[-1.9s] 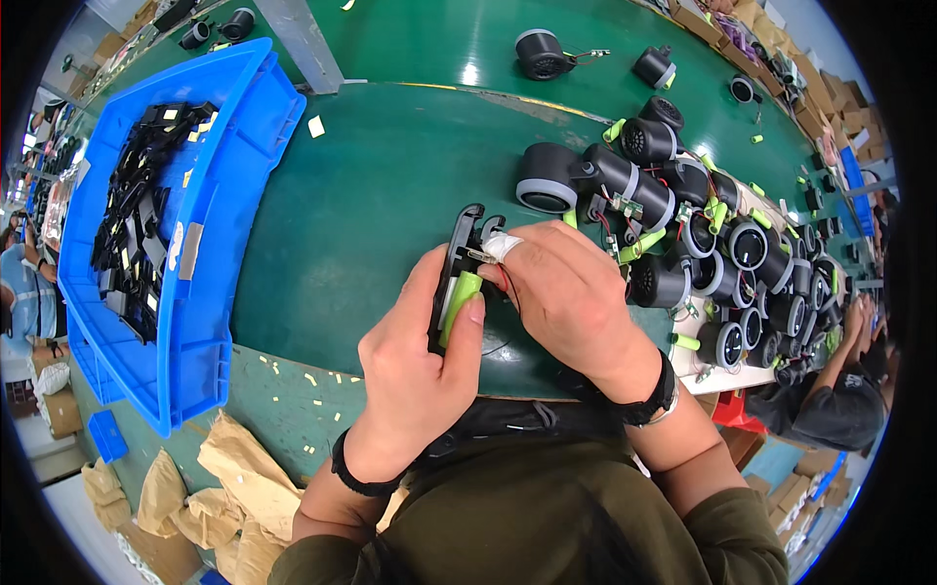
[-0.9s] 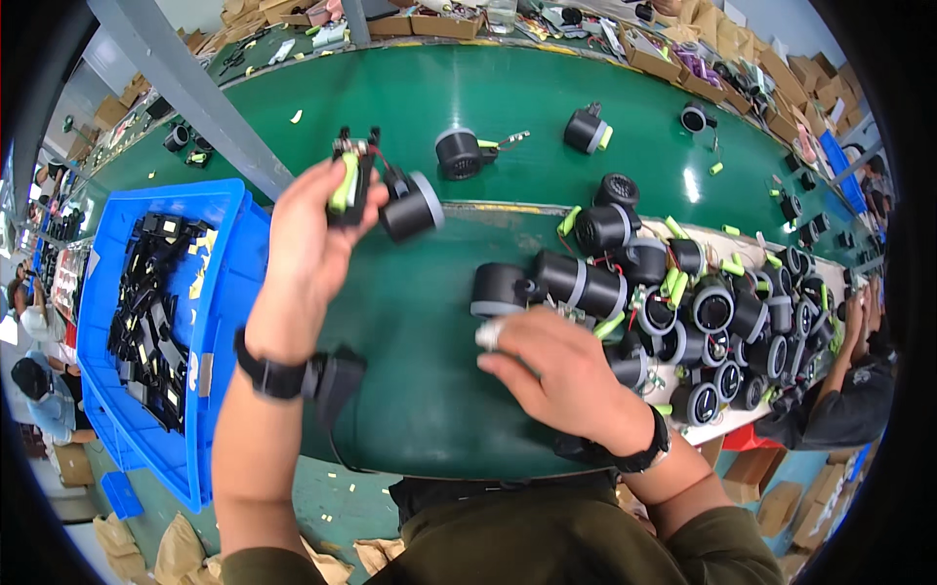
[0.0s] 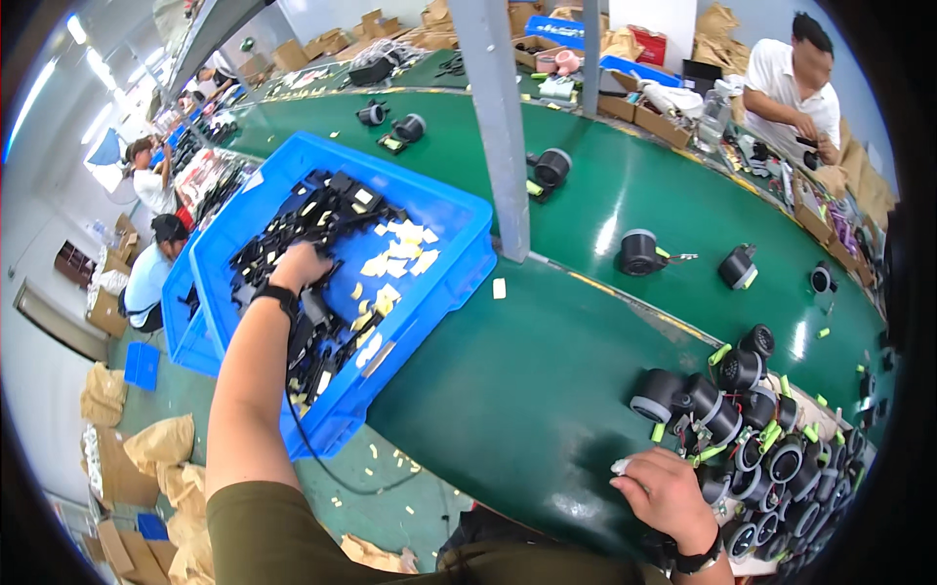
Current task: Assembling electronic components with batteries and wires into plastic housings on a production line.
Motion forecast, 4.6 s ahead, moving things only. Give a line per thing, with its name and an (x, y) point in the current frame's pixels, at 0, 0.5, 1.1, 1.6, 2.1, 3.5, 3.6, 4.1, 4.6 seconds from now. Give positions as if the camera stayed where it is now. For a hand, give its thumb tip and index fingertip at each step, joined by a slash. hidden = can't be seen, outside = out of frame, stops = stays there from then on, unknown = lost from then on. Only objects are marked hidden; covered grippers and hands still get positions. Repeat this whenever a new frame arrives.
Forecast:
black plastic handle housing: hidden hidden (586, 413) (613, 405) (563, 372) (556, 367) (552, 366) (553, 413) (561, 420)
black fan head with wired battery: (638, 252) (638, 252) (638, 252) (638, 252) (638, 252) (581, 252) (589, 258) (630, 344) (627, 354)
left hand: (333, 264)/(316, 260) (419, 425)/(443, 408) (557, 370)/(612, 387) (590, 385)/(634, 396) (544, 337)/(582, 351) (536, 335)/(576, 350) (528, 334)/(570, 346) (542, 375)/(575, 389) (550, 390)/(581, 395)
right hand: (615, 483)/(625, 473) (580, 484)/(593, 459) (625, 453)/(649, 435) (609, 452)/(616, 429) (719, 269)/(709, 257) (597, 298)/(603, 306) (588, 309)/(591, 321) (565, 423)/(564, 419) (569, 427)/(582, 425)

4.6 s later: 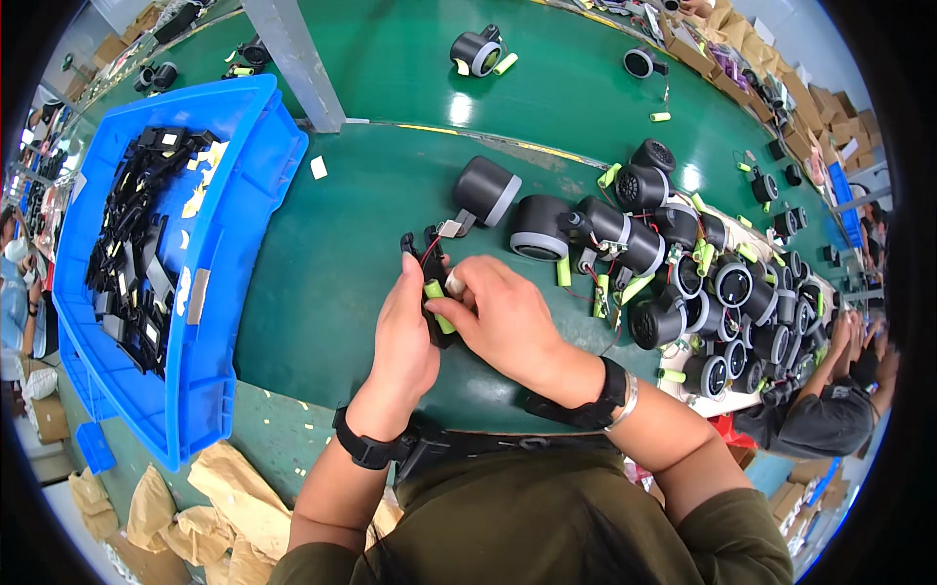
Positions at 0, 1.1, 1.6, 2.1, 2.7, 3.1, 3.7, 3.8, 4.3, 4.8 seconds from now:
black plastic handle housing: (433, 292) (439, 321) (446, 328) (449, 326) (452, 332) (455, 322) (463, 336) (463, 337) (464, 331) (488, 327)
black fan head with wired battery: (486, 190) (474, 254) (465, 268) (478, 268) (473, 283) hidden hidden hidden (454, 293) (483, 296)
left hand: (403, 259)/(447, 256) (396, 279)/(458, 288) (422, 289)/(474, 299) (414, 286)/(480, 321) (418, 303)/(479, 327) (438, 328)/(470, 301) (417, 316)/(491, 328) (417, 319)/(491, 326) (466, 372)/(458, 302) (503, 361)/(481, 301)
right hand: (445, 297)/(461, 290) (482, 281)/(480, 257) (481, 289)/(478, 279) (487, 326)/(479, 294) (489, 334)/(485, 302) (494, 340)/(488, 306) (505, 346)/(496, 316) (501, 342)/(494, 316) (492, 338)/(495, 323) (508, 355)/(509, 327)

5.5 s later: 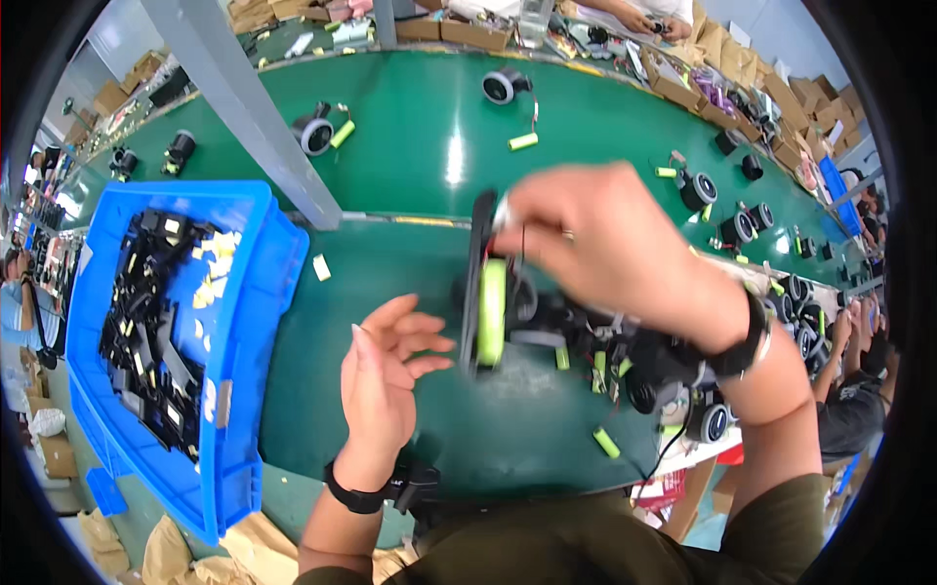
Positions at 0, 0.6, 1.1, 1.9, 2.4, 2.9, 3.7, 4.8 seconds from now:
black plastic handle housing: (480, 285) (401, 100) stops
black fan head with wired battery: (509, 300) (440, 84) stops
black fan head with wired battery: (312, 135) (291, 130) (334, 136) (622, 190) (622, 190) (622, 190) (591, 190) (585, 289)
black fan head with wired battery: (502, 86) (502, 86) (502, 86) (502, 86) (446, 81) (479, 126) (477, 145) (536, 220)
black fan head with wired battery: (698, 190) (698, 190) (698, 190) (698, 190) (728, 182) (717, 172) (685, 176) (852, 207)
black fan head with wired battery: (738, 228) (738, 228) (738, 228) (738, 228) (738, 228) (738, 228) (699, 218) (851, 257)
left hand: (362, 328)/(422, 303) (439, 337)/(449, 334) (424, 329)/(438, 327) (462, 152)/(448, 121) (478, 140)/(466, 144) (518, 226)/(508, 204) (525, 231)/(514, 220) (508, 291)/(503, 292)
right hand: (511, 257)/(517, 249) (332, 141)/(323, 136) (392, 197)/(373, 183) (678, 195)/(678, 163) (708, 205)/(705, 176) (693, 180)/(706, 164) (672, 225)/(670, 179) (823, 211)/(835, 173)

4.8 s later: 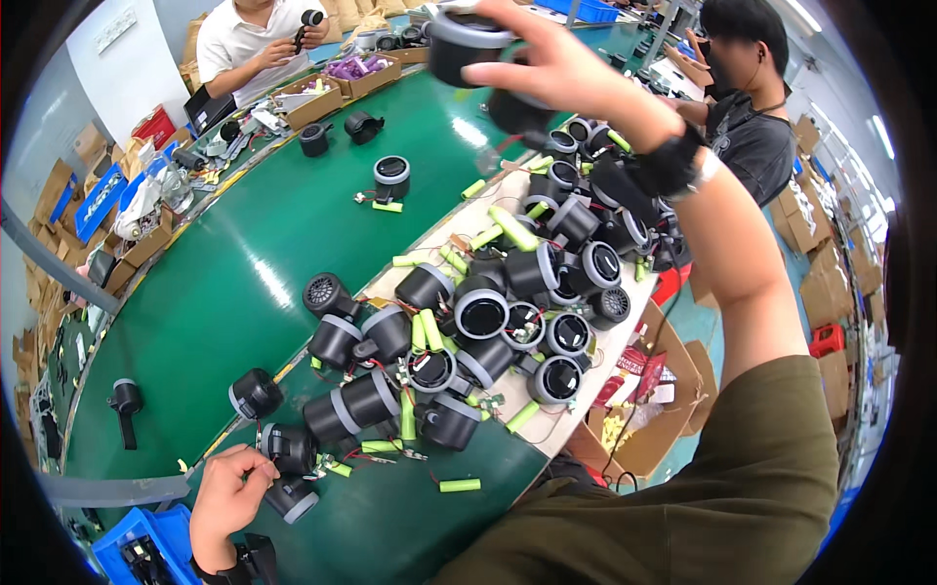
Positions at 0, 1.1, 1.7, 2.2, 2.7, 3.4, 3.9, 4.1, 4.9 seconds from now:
black fan head with wired battery: (288, 448) (296, 452) (296, 452) (296, 452) (296, 452) (296, 452) (296, 452) (296, 452) (311, 452)
black fan head with wired battery: (255, 393) (223, 406) (223, 406) (223, 406) (223, 406) (223, 406) (223, 406) (223, 406) (271, 469)
black fan head with wired battery: (291, 497) (291, 497) (291, 497) (291, 497) (291, 497) (291, 497) (291, 497) (291, 497) (345, 491)
black fan head with wired battery: (391, 177) (391, 177) (361, 191) (497, 255) (451, 246) (449, 255) (449, 255) hidden hidden
black fan head with wired battery: hidden hidden hidden (470, 202) (470, 202) (477, 180) (475, 211) hidden hidden
left hand: (269, 474)/(270, 474) (226, 494)/(213, 472) (251, 554)/(239, 537) (271, 560)/(254, 538) (277, 577)/(264, 561) (254, 551)/(247, 538) (266, 567)/(256, 553) (252, 529)/(231, 516) (338, 502)/(331, 491)
right hand: (468, 86)/(454, 26) (474, 176)/(455, 150) (404, 203)/(358, 175) (525, 270)/(486, 221) (470, 248)/(441, 219) (499, 199)/(469, 175) (500, 193)/(478, 172) (441, 366)/(395, 350) (372, 498)/(350, 502)

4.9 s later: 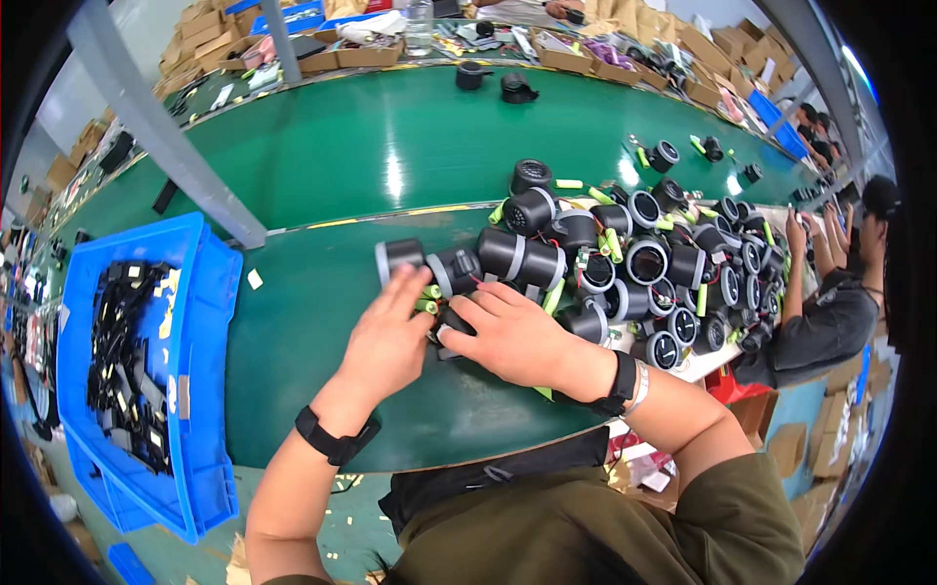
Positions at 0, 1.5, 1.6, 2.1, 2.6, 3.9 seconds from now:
black fan head with wired battery: (400, 262) (414, 304) stops
black fan head with wired battery: (454, 325) (511, 334) stops
black fan head with wired battery: hidden (643, 177) (654, 221) (611, 295) stops
black fan head with wired battery: (663, 155) (663, 155) (663, 155) (638, 154) (636, 153) hidden
left hand: (424, 336)/(429, 321) (330, 307)/(326, 288) (330, 306)/(329, 288) (322, 316)/(321, 301) (328, 316)/(327, 309) (292, 425)/(282, 398)
right hand: (474, 346)/(456, 334) (657, 212)/(632, 162) (674, 253)/(643, 199) (655, 165)/(649, 140) (660, 168)/(639, 137) (649, 356)/(639, 330)

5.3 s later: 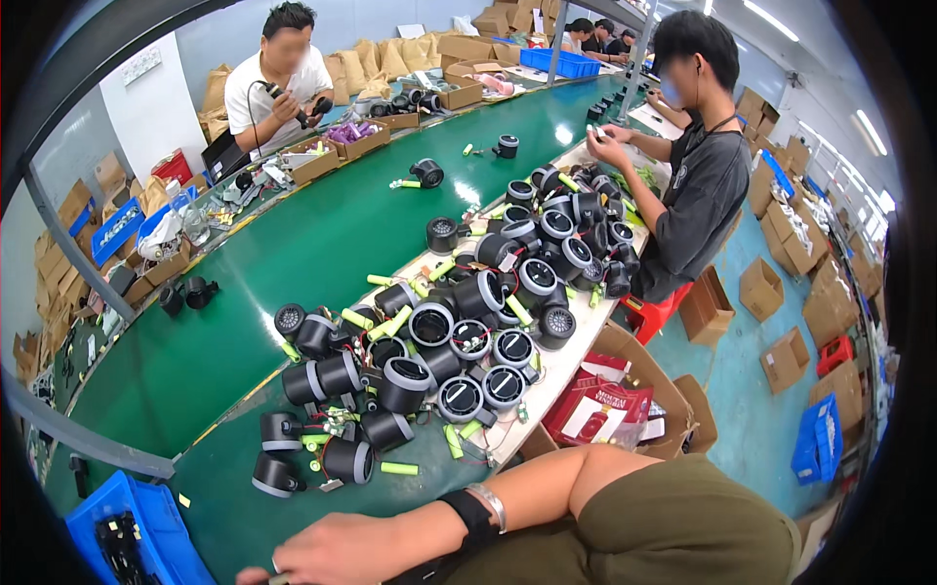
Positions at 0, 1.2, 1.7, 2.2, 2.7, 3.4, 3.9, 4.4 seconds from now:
black fan head with wired battery: (275, 474) (275, 474) (275, 474) (281, 469) (274, 510) (309, 518) (293, 491) (291, 490)
black plastic handle housing: hidden (273, 517) (268, 545) (284, 549) (285, 554) (296, 563) (317, 556) (319, 554)
small yellow adhesive backing paper: hidden (285, 517) (232, 372) (185, 414) (185, 414) hidden hidden hidden
left hand: outside/(249, 558) (241, 523)/(262, 487) (237, 541)/(262, 517) (249, 546)/(274, 522) (255, 554)/(273, 528) (264, 566)/(280, 539) (280, 554)/(305, 531) (287, 551)/(302, 528)
right hand: (305, 582)/(291, 568) (305, 531)/(282, 525) (253, 366)/(248, 353) (332, 477)/(325, 468) (274, 501)/(276, 505) (375, 564)/(364, 558) (305, 544)/(305, 537) (307, 543)/(299, 534)

